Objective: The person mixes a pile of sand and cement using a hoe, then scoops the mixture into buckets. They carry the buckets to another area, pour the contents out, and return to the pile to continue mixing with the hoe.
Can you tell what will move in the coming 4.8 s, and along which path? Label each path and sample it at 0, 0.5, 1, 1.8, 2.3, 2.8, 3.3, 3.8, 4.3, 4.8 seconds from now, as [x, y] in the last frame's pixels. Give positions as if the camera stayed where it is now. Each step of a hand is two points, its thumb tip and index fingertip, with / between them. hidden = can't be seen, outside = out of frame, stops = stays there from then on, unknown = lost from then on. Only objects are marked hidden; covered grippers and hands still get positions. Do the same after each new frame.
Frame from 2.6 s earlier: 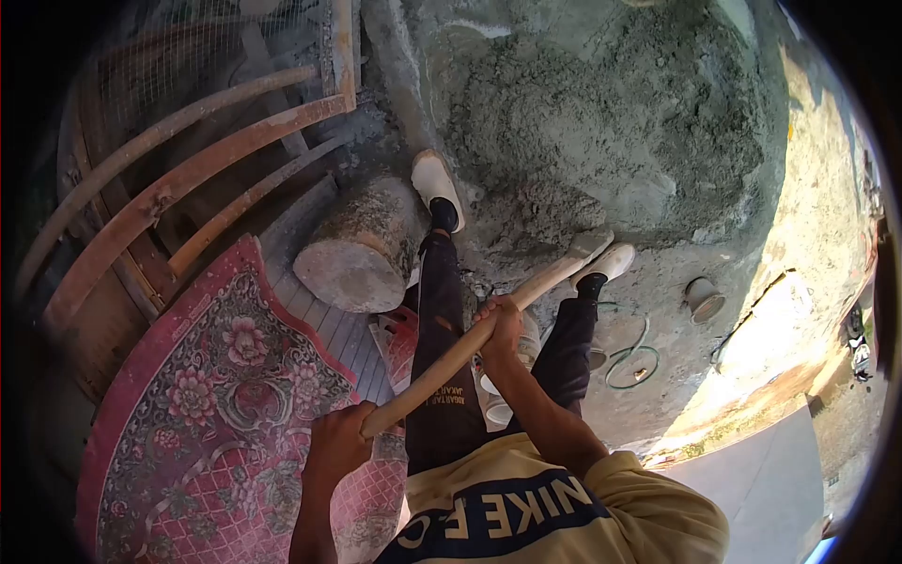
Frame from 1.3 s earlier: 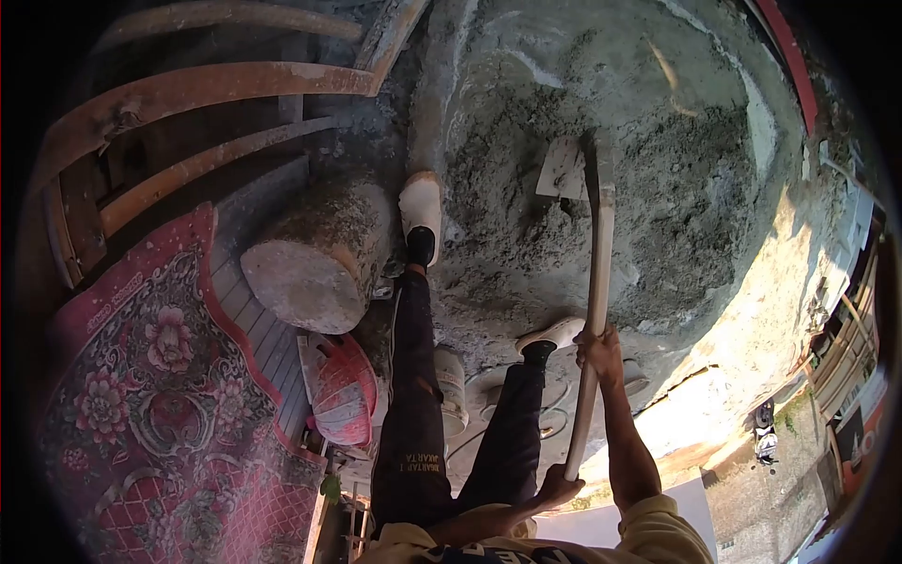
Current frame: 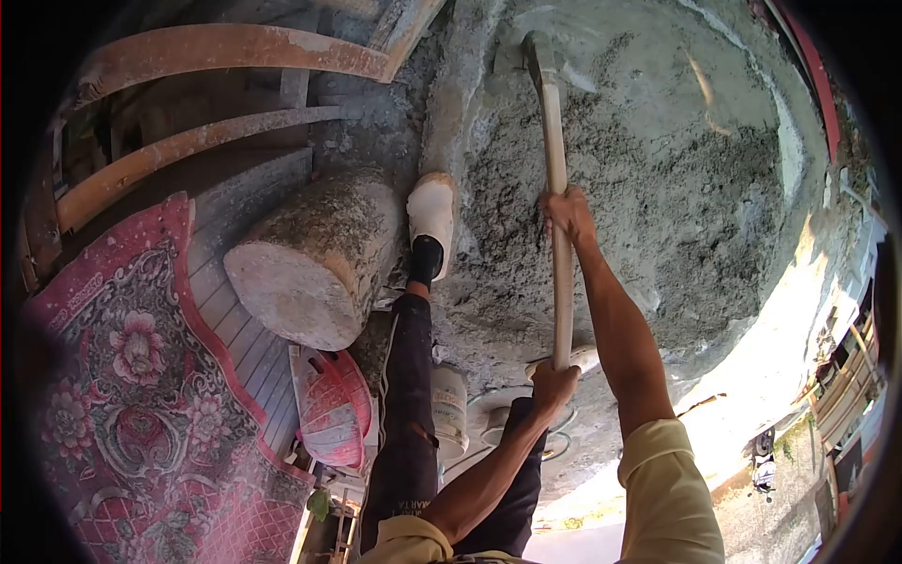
wooden-handled hoe: [557, 172] [644, 304] [621, 284] [624, 149] [636, 340] [643, 272] [702, 272] [654, 273] [595, 372] [641, 310]
left hand: [576, 368]/[571, 372] [618, 513]/[609, 514] [603, 461]/[597, 462] [615, 335]/[610, 338] [585, 526]/[578, 526] [544, 404]/[532, 401] [580, 381]/[575, 368] [547, 388]/[543, 376] [391, 469]/[388, 463] [520, 364]/[524, 344]
right hand: [545, 198]/[550, 208] [625, 374]/[627, 374] [610, 311]/[609, 316] [611, 166]/[613, 174] [615, 405]/[617, 398] [621, 279]/[619, 283] [671, 278]/[672, 280] [638, 269]/[638, 271] [563, 379]/[563, 380] [625, 298]/[623, 300]

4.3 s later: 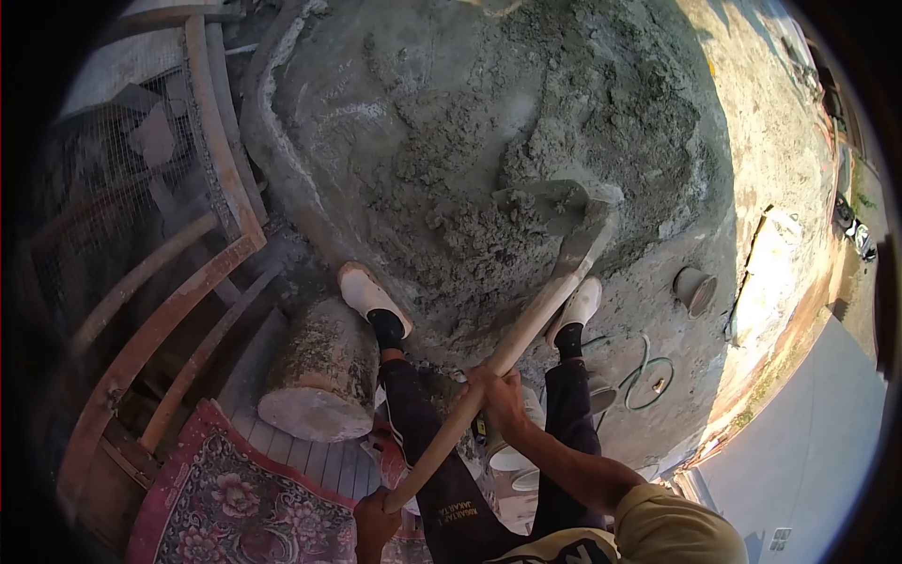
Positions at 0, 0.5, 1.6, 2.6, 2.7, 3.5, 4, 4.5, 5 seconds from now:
wooden-handled hoe: [527, 329] [543, 236] [543, 275] [517, 205] [489, 239] [448, 159] [540, 265] [434, 243] [564, 292]
left hand: [404, 496]/[398, 493] [458, 367]/[452, 349] [445, 347]/[450, 339] [439, 320]/[436, 302] [412, 365]/[408, 345] [492, 327]/[474, 317] [610, 486]/[599, 464] [566, 376]/[559, 384] [689, 490]/[679, 493]
right hand: [478, 361]/[486, 360] [532, 234]/[534, 237] [538, 264]/[534, 270] [518, 195]/[515, 205] [489, 229]/[487, 236] [451, 171]/[457, 177] [533, 337]/[531, 319] [452, 260]/[459, 259] [583, 388]/[590, 385]

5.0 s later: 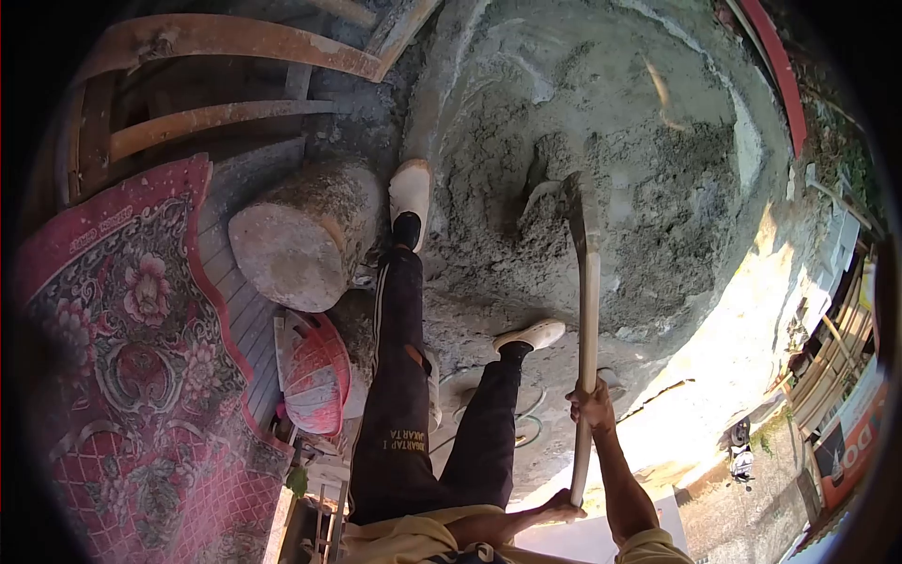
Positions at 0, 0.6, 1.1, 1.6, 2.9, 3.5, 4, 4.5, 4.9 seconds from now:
wooden-handled hoe: [589, 317] [541, 158] [526, 259] [531, 330] [523, 172] [511, 311] [516, 336] [547, 332] [573, 315]
left hand: [582, 509]/[572, 509] [558, 306]/[550, 311] [560, 388]/[553, 393] [448, 505]/[442, 478] [520, 329]/[515, 328] [523, 428]/[516, 426] [484, 471]/[468, 459] [327, 366]/[339, 350] [372, 345]/[371, 333]
right hand: [570, 387]/[576, 388] [531, 176]/[535, 182] [513, 274]/[517, 278] [535, 290]/[540, 299] [517, 182]/[518, 187] [497, 309]/[495, 317] [499, 339]/[501, 342] [494, 329]/[488, 331] [541, 302]/[536, 304]

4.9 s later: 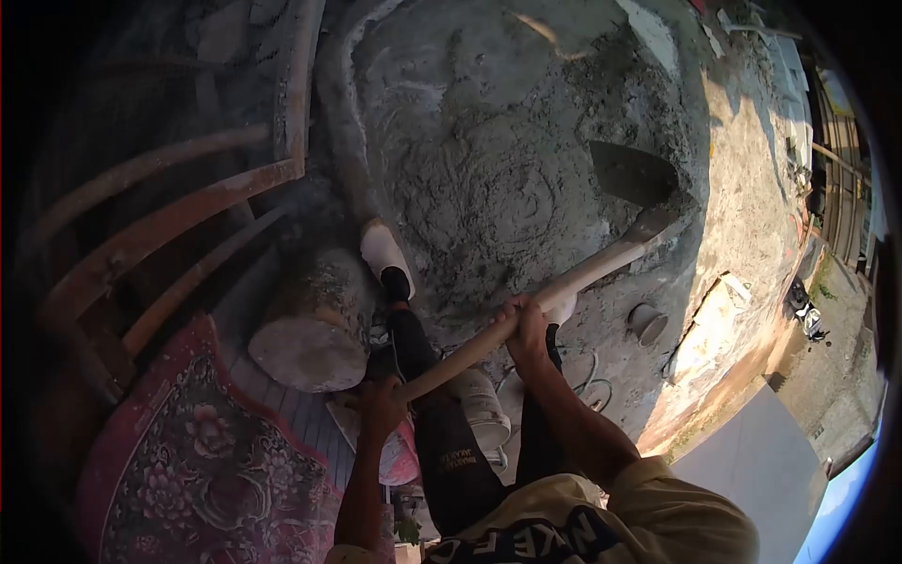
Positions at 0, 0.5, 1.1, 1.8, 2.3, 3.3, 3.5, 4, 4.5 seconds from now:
wooden-handled hoe: [552, 292] [423, 166] [469, 271] [580, 307] [545, 205] [504, 306] [502, 309] [509, 361] [574, 280]
left hand: [402, 395]/[396, 386] [474, 301]/[467, 296] [546, 388]/[536, 391] [676, 437]/[670, 441] [588, 373]/[581, 365] [590, 394]/[586, 398] [570, 397]/[564, 399] [447, 520]/[440, 498] [436, 369]/[431, 360]
right hand: [515, 297]/[513, 302] [421, 180]/[426, 184] [469, 291]/[473, 293] [594, 351]/[598, 350] [535, 261]/[540, 262] [504, 322]/[510, 326] [495, 323]/[498, 327] [484, 379]/[491, 383] [529, 287]/[530, 292]

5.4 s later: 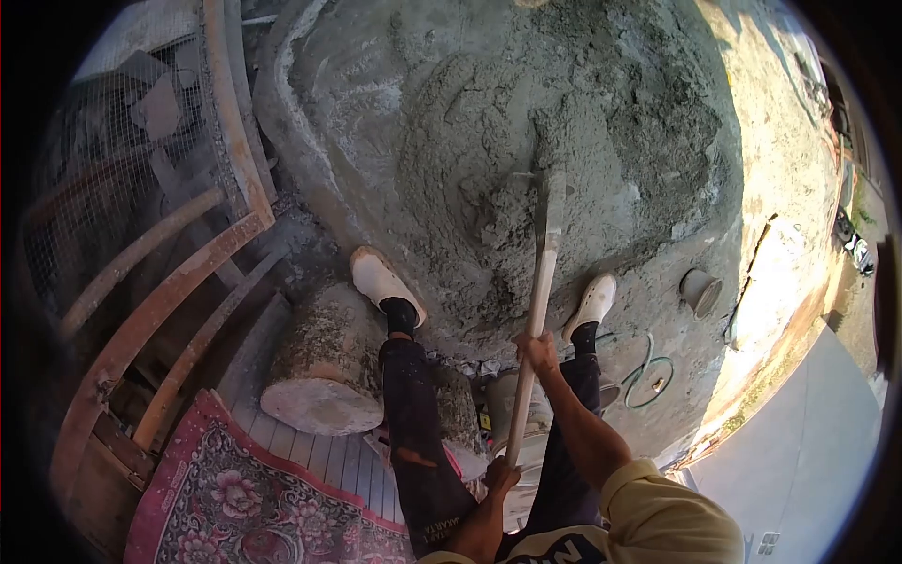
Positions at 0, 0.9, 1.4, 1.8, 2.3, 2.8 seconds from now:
wooden-handled hoe: [540, 299] [544, 282] [608, 178] [574, 269] [552, 159] [598, 273]
left hand: [520, 464]/[507, 454] [550, 442]/[546, 433] [558, 311]/[547, 301] [524, 444]/[517, 437] [546, 300]/[534, 285] [562, 443]/[556, 438]
right hand: [518, 337]/[521, 342] [534, 351]/[537, 355] [592, 192]/[590, 200] [537, 336]/[540, 340] [535, 175]/[543, 185] [569, 357]/[575, 352]

